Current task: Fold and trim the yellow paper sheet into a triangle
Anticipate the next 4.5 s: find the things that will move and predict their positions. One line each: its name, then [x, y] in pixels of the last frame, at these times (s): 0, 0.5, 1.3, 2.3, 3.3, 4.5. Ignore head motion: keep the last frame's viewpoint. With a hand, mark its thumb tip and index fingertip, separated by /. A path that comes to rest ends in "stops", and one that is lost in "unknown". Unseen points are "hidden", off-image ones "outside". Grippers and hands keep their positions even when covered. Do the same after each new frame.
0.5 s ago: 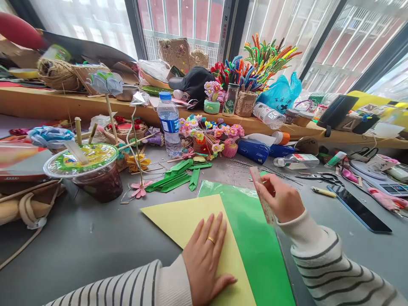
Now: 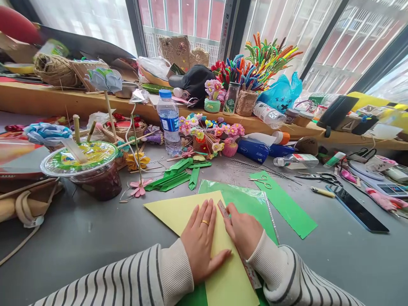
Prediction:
yellow paper sheet: [204, 234] [205, 232] [206, 234] [198, 231] [197, 226] hidden
small patterned ruler: [238, 243] [241, 238] [236, 223] [253, 253] [256, 252] [244, 263]
left hand: [233, 252]/[219, 210] [233, 251]/[218, 209] [232, 252]/[219, 209] [219, 229]/[205, 201] [216, 222]/[201, 197] unknown
right hand: [228, 218]/[227, 216] [232, 211]/[232, 214] [229, 199]/[232, 211] [235, 224]/[241, 236] [239, 224]/[244, 234] [237, 225]/[239, 237]

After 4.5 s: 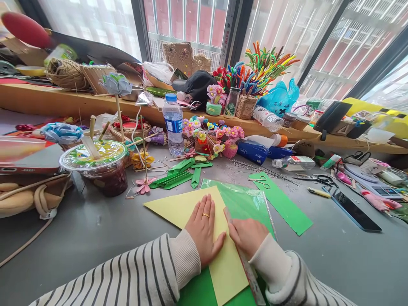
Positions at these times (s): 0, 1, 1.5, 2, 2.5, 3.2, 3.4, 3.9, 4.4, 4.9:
yellow paper sheet: hidden [213, 239] [211, 241] hidden hidden [206, 232] [206, 233] [206, 235] [206, 234] [206, 221]
small patterned ruler: [244, 257] [254, 225] [248, 201] [248, 202] [252, 214] [244, 207] [245, 211] [253, 232] [256, 235] [253, 219]
right hand: [237, 221]/[239, 233] [244, 205]/[249, 216] [239, 202]/[233, 200] [238, 204]/[232, 200] [242, 216]/[236, 212] [237, 205]/[233, 208] [233, 207]/[230, 213] [240, 235]/[236, 236] [247, 236]/[240, 236] [245, 221]/[238, 223]

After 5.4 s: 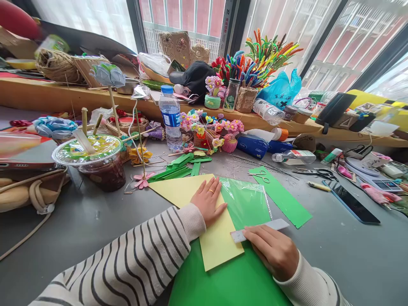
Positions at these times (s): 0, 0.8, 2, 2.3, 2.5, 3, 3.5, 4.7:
yellow paper sheet: hidden hidden [198, 220] [197, 217] [196, 215] [196, 210] [198, 229] hidden
small patterned ruler: [259, 230] [260, 221] [266, 221] [244, 207] [242, 203] [238, 192] [219, 210] [164, 194]
right hand: [253, 236]/[244, 234] [258, 231]/[247, 226] [268, 229]/[258, 221] [235, 212]/[229, 208] [232, 204]/[226, 203] [230, 188]/[225, 190] [219, 197]/[218, 195] unknown

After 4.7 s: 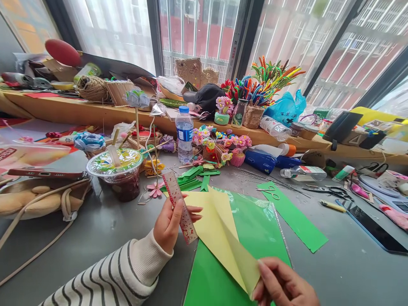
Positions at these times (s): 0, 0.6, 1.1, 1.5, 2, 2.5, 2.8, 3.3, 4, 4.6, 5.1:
yellow paper sheet: hidden [232, 240] [225, 245] [221, 246] [233, 252] [233, 253] [233, 252] [235, 254] [237, 251] [237, 247] [236, 246]
small patterned ruler: [180, 207] [258, 255] [265, 287] [241, 269] [210, 248] [210, 242] [202, 239] [223, 237] [228, 241] stops
left hand: [186, 202]/[186, 198] [251, 266]/[258, 254] [252, 292]/[263, 285] unknown

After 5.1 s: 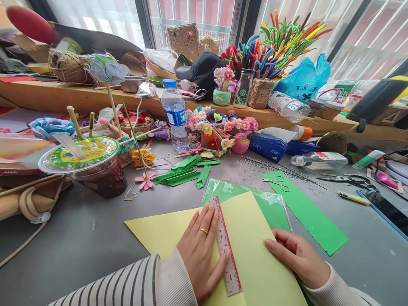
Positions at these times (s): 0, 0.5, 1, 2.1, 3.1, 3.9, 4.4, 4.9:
yellow paper sheet: [235, 250] [234, 251] [234, 249] [233, 250] [234, 256] [231, 258] [226, 260] [218, 257]
right hand: [267, 242]/[265, 249] [266, 242]/[267, 251] [266, 242]/[268, 252] [246, 212]/[258, 216] [237, 202]/[242, 207] [233, 214]/[236, 218] [242, 226]/[237, 241] [254, 250]/[245, 265]

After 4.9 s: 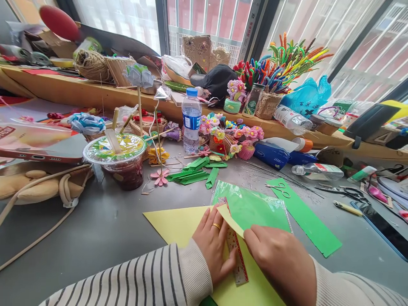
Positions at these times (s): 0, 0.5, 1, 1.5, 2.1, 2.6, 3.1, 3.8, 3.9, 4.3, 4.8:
yellow paper sheet: [229, 248] [227, 248] [225, 248] [224, 249] [246, 233] [251, 237] [250, 237] [251, 237] [250, 237] [248, 229] [249, 230]
small patterned ruler: [233, 242] [233, 245] [234, 241] [234, 238] [234, 222] [243, 250] [244, 254] [245, 260] [246, 260] [244, 251] [244, 250]
right hand: [265, 242]/[256, 255] [269, 259]/[265, 279] unknown

